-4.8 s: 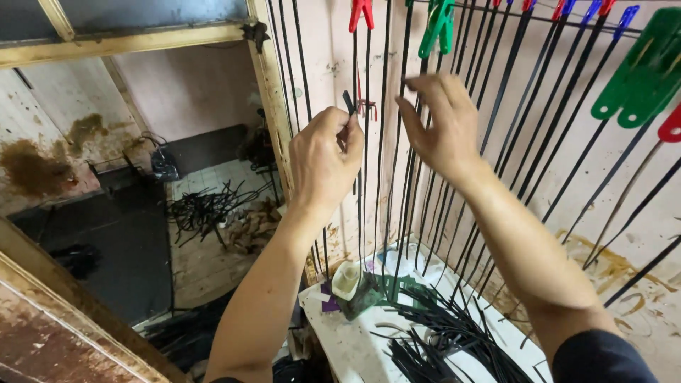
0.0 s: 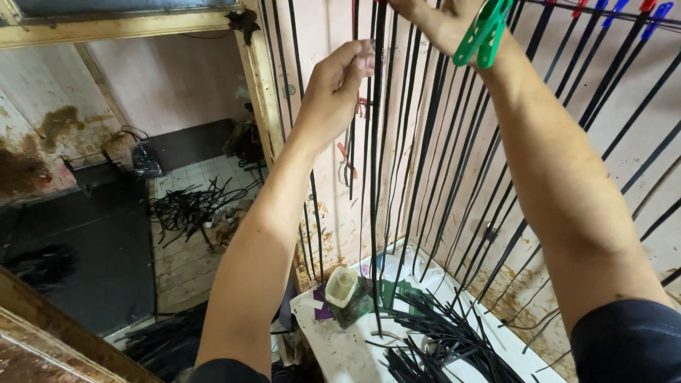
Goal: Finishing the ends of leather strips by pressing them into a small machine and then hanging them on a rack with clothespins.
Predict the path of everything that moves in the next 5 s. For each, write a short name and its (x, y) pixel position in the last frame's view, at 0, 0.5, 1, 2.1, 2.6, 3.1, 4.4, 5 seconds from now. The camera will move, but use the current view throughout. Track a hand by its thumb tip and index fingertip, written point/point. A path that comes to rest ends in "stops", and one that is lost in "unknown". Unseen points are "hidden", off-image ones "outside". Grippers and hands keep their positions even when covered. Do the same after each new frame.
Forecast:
black leather strip: (375, 170) (376, 160) (362, 154) (335, 143) (337, 144) (337, 144) (337, 144) hidden
left hand: (365, 61)/(377, 62) (356, 89)/(373, 75) (345, 113)/(360, 99) (322, 133)/(329, 112) (325, 133)/(331, 113) (334, 149)/(328, 124) outside outside

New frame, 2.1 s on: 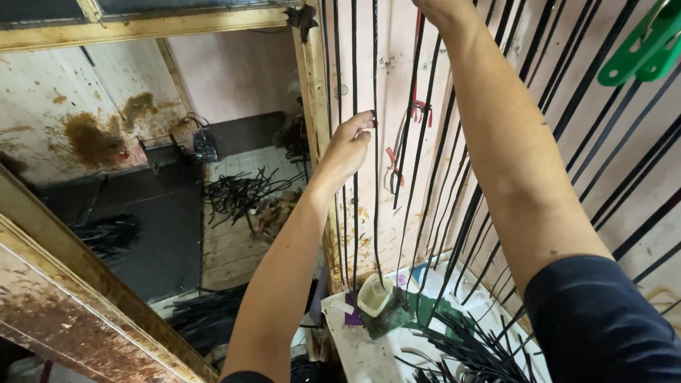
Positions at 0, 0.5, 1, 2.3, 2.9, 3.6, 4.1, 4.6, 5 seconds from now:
left hand: (363, 137)/(373, 115) (366, 137)/(375, 116) (373, 155)/(370, 129) outside outside outside outside outside outside

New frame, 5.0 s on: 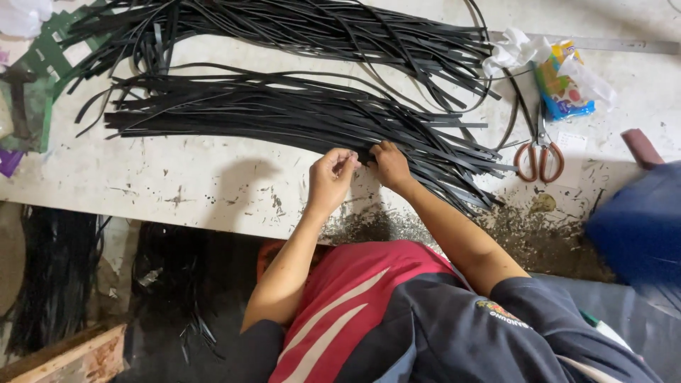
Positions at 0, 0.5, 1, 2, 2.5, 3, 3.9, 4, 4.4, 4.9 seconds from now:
black leather strip: hidden (363, 163) (394, 155) (418, 178) (426, 187) (425, 186) (422, 188) (423, 188) (438, 195) (444, 200)
left hand: (354, 158)/(357, 157) (357, 149)/(357, 147) (384, 155)/(389, 148) (399, 186)/(415, 179) (399, 189)/(422, 192) (393, 189)/(423, 189) (400, 205)/(408, 200) (399, 206)/(407, 201) (417, 203)/(430, 201) (423, 207)/(433, 204)
right hand: (371, 164)/(373, 153) (371, 161)/(376, 151) (403, 162)/(404, 156) (438, 181)/(443, 179) (452, 184)/(442, 187) (452, 189)/(435, 183) (442, 188)/(448, 194) (443, 189)/(450, 195) (443, 193)/(452, 198) (457, 206)/(466, 209)

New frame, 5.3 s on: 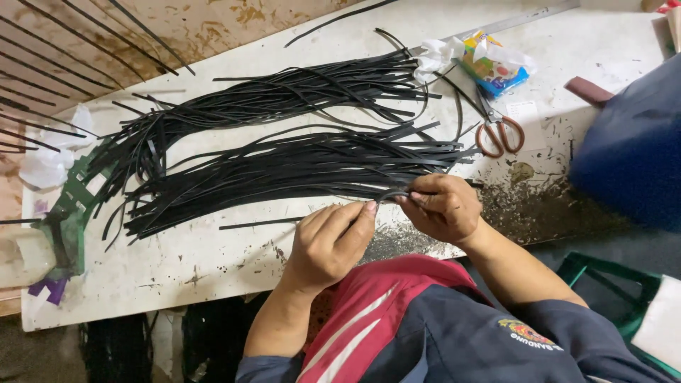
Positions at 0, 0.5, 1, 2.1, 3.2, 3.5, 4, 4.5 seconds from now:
black leather strip: (389, 194) (395, 189) (393, 191) (408, 197) outside outside outside outside
left hand: (372, 212)/(381, 205) (383, 217)/(391, 210) (388, 223)/(398, 213) (394, 200)/(400, 193) (642, 159)/(657, 150) outside outside outside
right hand: (402, 196)/(413, 199) (399, 191)/(412, 199) (394, 195)/(405, 209) (426, 191)/(424, 192) outside outside outside outside

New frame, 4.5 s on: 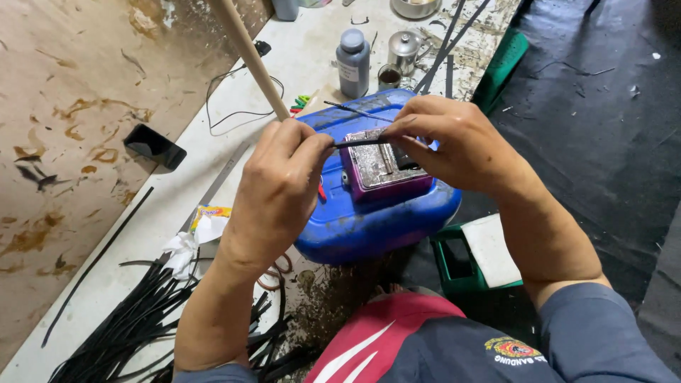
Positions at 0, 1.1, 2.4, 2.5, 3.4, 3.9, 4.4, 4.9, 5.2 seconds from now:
black leather strip: (359, 143) (370, 149) (396, 146) (396, 147) (409, 146) (402, 149) (398, 150) (396, 150) (407, 147)
left hand: (326, 145)/(328, 145) (349, 153)/(352, 153) (384, 153)/(386, 155) (384, 153)/(386, 156) (382, 157)/(385, 159) stops
right hand: (392, 139)/(386, 139) (392, 142)/(389, 145) (417, 139)/(413, 146) (416, 139)/(413, 147) (440, 138)/(434, 146) (425, 141)/(420, 149) (418, 144)/(412, 151) (414, 142)/(410, 151) (439, 139)/(435, 146)

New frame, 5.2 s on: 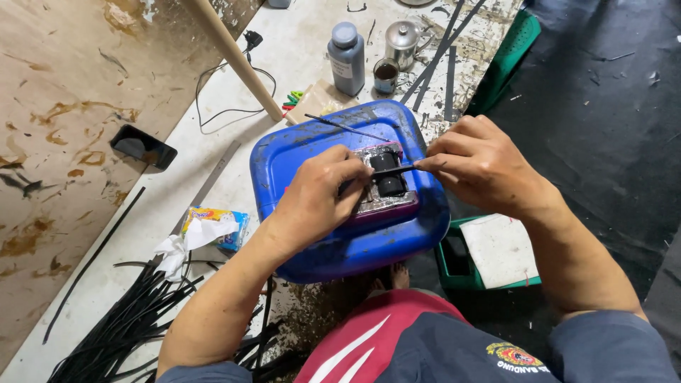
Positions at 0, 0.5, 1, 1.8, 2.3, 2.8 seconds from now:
right hand: (425, 163)/(422, 170) (418, 168)/(417, 173) (405, 166)/(403, 173) (424, 166)/(423, 172) (421, 168)/(420, 173) (416, 169)/(413, 175)

